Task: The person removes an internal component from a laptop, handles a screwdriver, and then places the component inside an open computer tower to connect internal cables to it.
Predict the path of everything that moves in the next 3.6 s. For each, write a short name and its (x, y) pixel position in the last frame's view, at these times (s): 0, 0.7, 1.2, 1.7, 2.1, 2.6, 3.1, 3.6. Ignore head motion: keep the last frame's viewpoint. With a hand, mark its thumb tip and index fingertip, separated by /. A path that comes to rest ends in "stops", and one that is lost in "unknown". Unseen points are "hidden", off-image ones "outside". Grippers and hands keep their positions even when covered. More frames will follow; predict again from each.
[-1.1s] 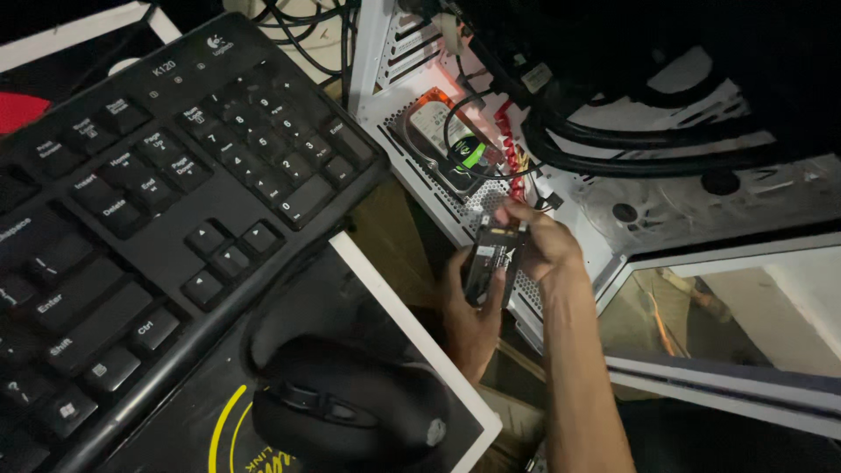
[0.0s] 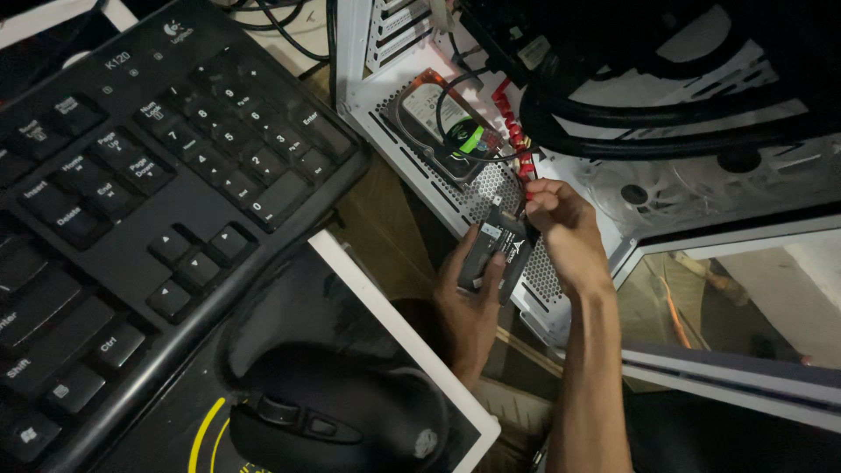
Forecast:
black 2.5-inch SSD: (497, 255) (495, 255) (487, 249) (479, 249) (479, 247) (473, 247) (469, 252) (468, 254)
black SATA power cable: (515, 171) (527, 170) (529, 173) (544, 178) (520, 176) stops
left hand: (500, 256)/(474, 226) (496, 258)/(474, 228) (493, 257)/(459, 243) (483, 257)/(449, 243) (483, 253)/(443, 251) (475, 255)/(439, 247) stops
right hand: (526, 206)/(525, 186) (533, 207)/(516, 189) (552, 189)/(533, 184) (573, 184)/(564, 173) (536, 194)/(556, 179) (513, 211)/(522, 184) (504, 220)/(516, 195) (503, 224)/(515, 200)

